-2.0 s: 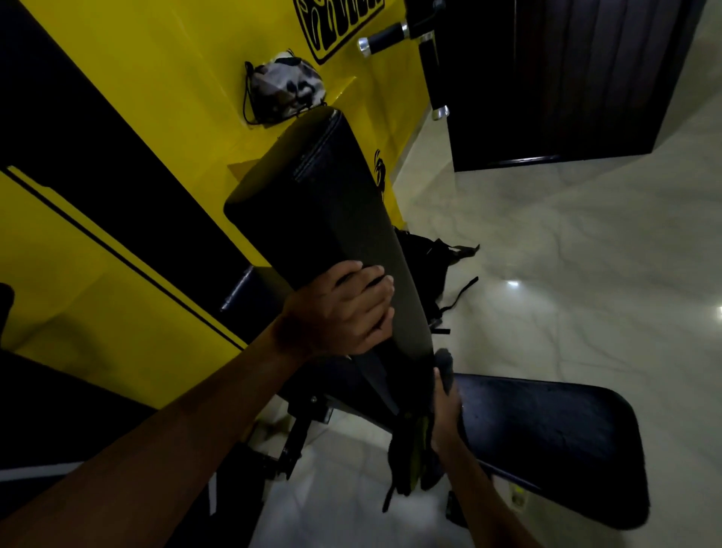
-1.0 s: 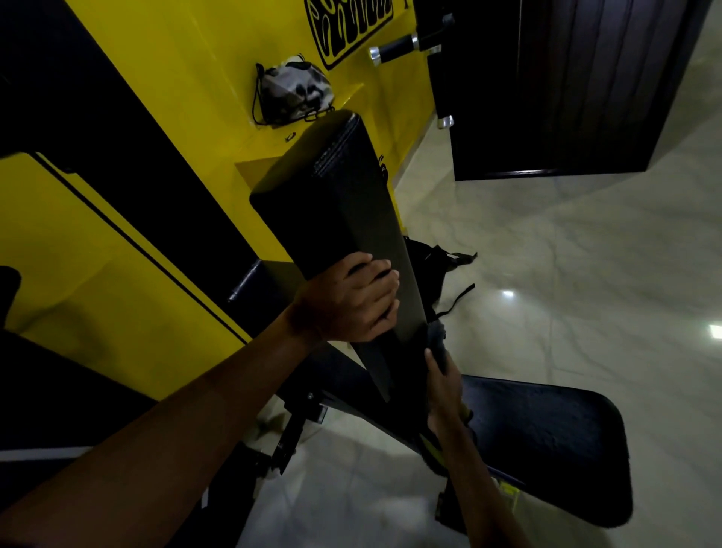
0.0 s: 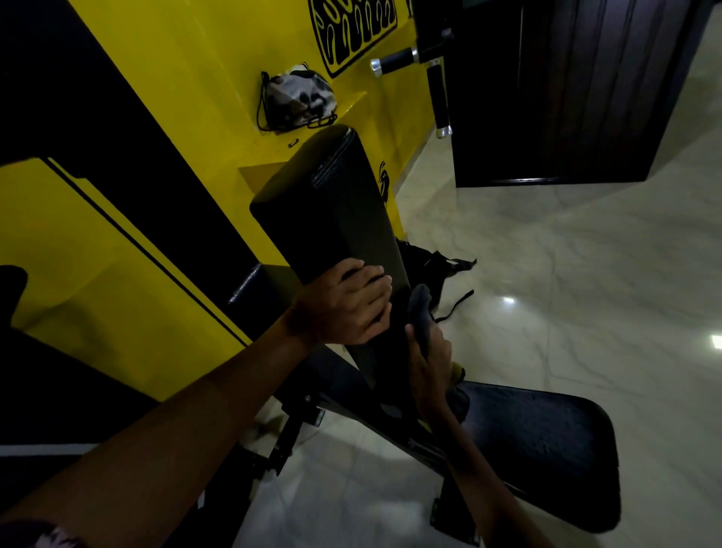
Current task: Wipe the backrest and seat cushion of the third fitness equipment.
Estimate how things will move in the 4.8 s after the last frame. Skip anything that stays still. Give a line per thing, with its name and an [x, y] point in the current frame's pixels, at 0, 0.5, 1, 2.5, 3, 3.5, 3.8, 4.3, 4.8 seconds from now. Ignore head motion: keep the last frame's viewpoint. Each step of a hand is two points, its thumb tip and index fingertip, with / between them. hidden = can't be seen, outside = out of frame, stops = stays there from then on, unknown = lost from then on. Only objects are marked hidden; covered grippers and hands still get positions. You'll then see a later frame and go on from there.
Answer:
grey and yellow cleaning cloth: [429, 337] [411, 351] [399, 358] [393, 290] [454, 274] [412, 235] [407, 206] [408, 214] [413, 264]
left hand: [391, 299]/[387, 284] [390, 301]/[386, 287] [323, 207]/[304, 139] [299, 179]/[306, 157] [285, 175]/[294, 171] [284, 180]/[286, 177] [305, 171]/[284, 179] [358, 156]/[302, 149] [349, 160]/[308, 146]
right hand: [409, 328]/[412, 317] [397, 354]/[400, 338] [386, 340]/[398, 322] [372, 280]/[387, 261] [429, 216]/[422, 200] [384, 196]/[370, 185] [372, 171]/[352, 155] [396, 183]/[357, 190] [400, 236]/[371, 247]

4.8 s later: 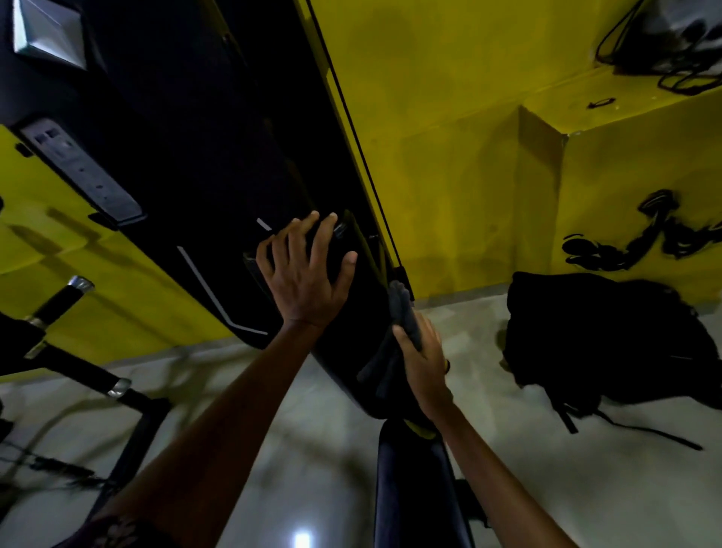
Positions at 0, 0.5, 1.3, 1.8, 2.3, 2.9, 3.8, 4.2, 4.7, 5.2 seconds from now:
grey and yellow cleaning cloth: [395, 350] [410, 380] [419, 399] [412, 390] [403, 356] [378, 265] [310, 266] [328, 286] [347, 348] [359, 379]
left hand: [346, 246]/[326, 215] [356, 249]/[326, 216] [356, 248]/[325, 214] [358, 250]/[329, 214] [347, 248]/[327, 216] [315, 291]/[266, 253] [343, 347]/[284, 319] [353, 375]/[310, 349] [371, 402]/[328, 375] [381, 418]/[346, 388]
right hand: [396, 323]/[397, 305] [410, 350]/[413, 340] [417, 368]/[421, 358] [412, 350]/[415, 334] [397, 305]/[395, 285] [353, 223]/[352, 199] [268, 267]/[253, 231] [306, 314]/[270, 287] [316, 366]/[309, 344] [328, 377]/[322, 362]

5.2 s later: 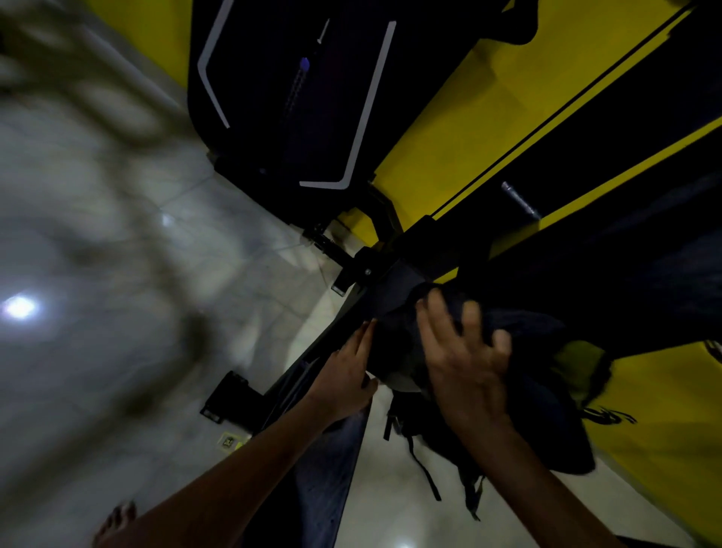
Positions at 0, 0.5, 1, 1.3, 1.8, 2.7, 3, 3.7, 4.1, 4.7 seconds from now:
grey and yellow cleaning cloth: [502, 373] [456, 388] [406, 408] [379, 483] outside outside [326, 537] [327, 512] [330, 499] [339, 461]
left hand: [382, 375]/[370, 314] [359, 385]/[351, 329] [314, 401]/[318, 349] [293, 480]/[297, 422] outside [232, 518]/[206, 494] stops
right hand: [450, 326]/[437, 295] [405, 346]/[397, 318] [354, 386]/[351, 357] [365, 477]/[359, 439] outside outside/[298, 520] [303, 513]/[315, 475] [307, 498]/[307, 460] [304, 484]/[298, 450] [309, 450]/[302, 419]

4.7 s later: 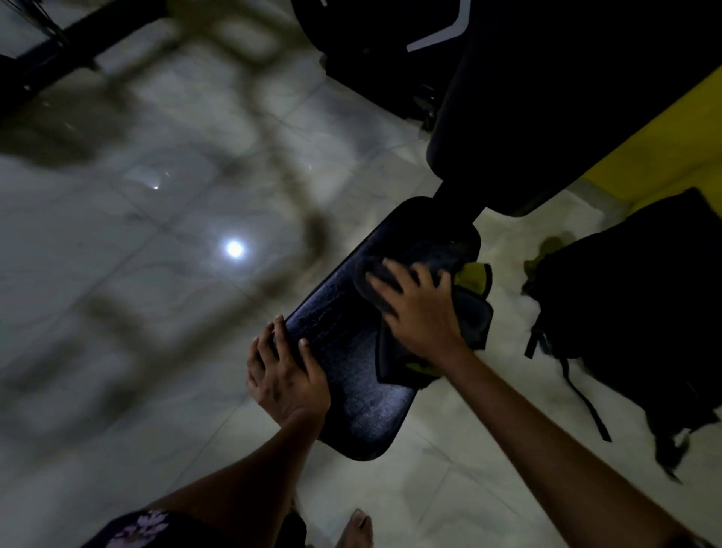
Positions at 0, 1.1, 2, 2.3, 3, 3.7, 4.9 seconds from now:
grey and yellow cleaning cloth: [426, 316] [437, 316] [451, 263] [456, 260] [417, 303] [354, 312] [375, 333]
left hand: [301, 341]/[278, 321] [299, 341]/[277, 322] [297, 340]/[274, 323] [297, 341]/[245, 339] [339, 386]/[296, 381] [341, 390]/[299, 383] [286, 366]/[259, 336]
right hand: [387, 297]/[380, 265] [404, 309]/[397, 275] [389, 254]/[405, 220] [418, 258]/[416, 228] [374, 321]/[351, 294] [308, 341]/[280, 320] [333, 368]/[296, 344]

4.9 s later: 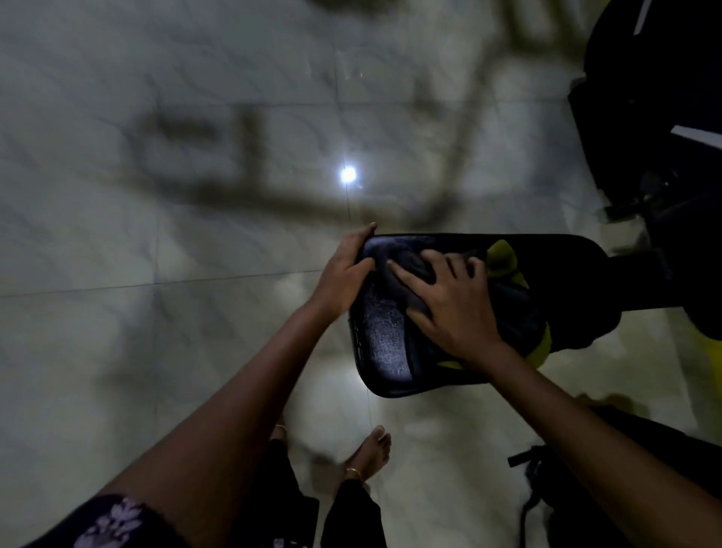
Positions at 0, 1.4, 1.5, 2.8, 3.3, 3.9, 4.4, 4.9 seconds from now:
grey and yellow cleaning cloth: [468, 307] [582, 329] [573, 329] [541, 343] [430, 378] [399, 372] [358, 292] [356, 374]
left hand: [377, 266]/[374, 228] [447, 260]/[436, 231] [445, 261]/[436, 230] [447, 264]/[437, 234] [449, 268]/[442, 237] [450, 277]/[446, 235] [477, 298]/[516, 277] [478, 306]/[512, 279]
right hand: [410, 301]/[399, 257] [559, 287]/[582, 259] [525, 286]/[547, 255] [567, 300]/[599, 305] [467, 340]/[498, 342] [435, 370]/[464, 391] [380, 301]/[370, 339] [388, 391]/[406, 407]

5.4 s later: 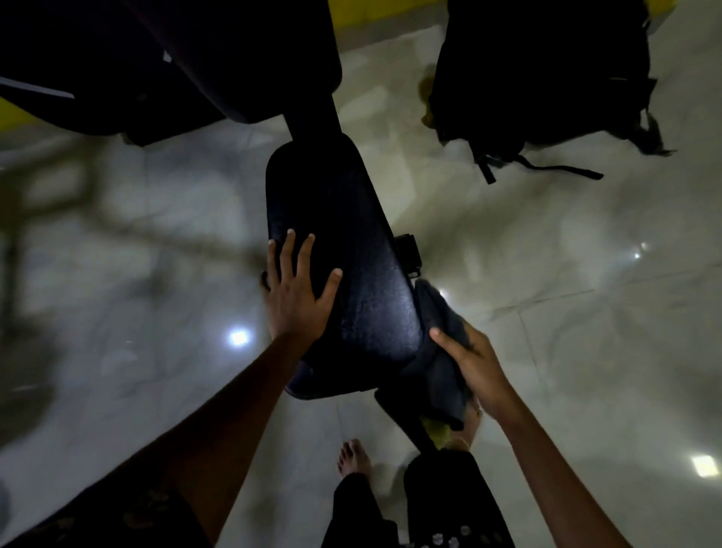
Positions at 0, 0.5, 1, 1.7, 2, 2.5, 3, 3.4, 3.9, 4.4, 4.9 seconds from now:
grey and yellow cleaning cloth: [431, 367] [431, 310] [397, 221] [388, 209] [440, 336] [441, 406] [459, 339] [399, 365] [389, 370] [375, 284] [295, 286]
left hand: [337, 270]/[308, 238] [356, 236]/[303, 227] [355, 237]/[306, 223] [356, 238]/[308, 223] [356, 235]/[307, 219] [337, 279]/[311, 246] [312, 319]/[276, 291] [301, 319]/[266, 303] [301, 319]/[271, 302] [288, 338]/[274, 334] [291, 346]/[285, 330]
right hand: [426, 332]/[427, 310] [411, 292]/[414, 267] [375, 194]/[374, 188] [373, 192]/[371, 186] [421, 307]/[417, 291] [438, 358]/[439, 334] [445, 358]/[405, 368] [382, 395]/[342, 388] [357, 401]/[330, 392] [332, 286]/[322, 257] [270, 315]/[269, 309]

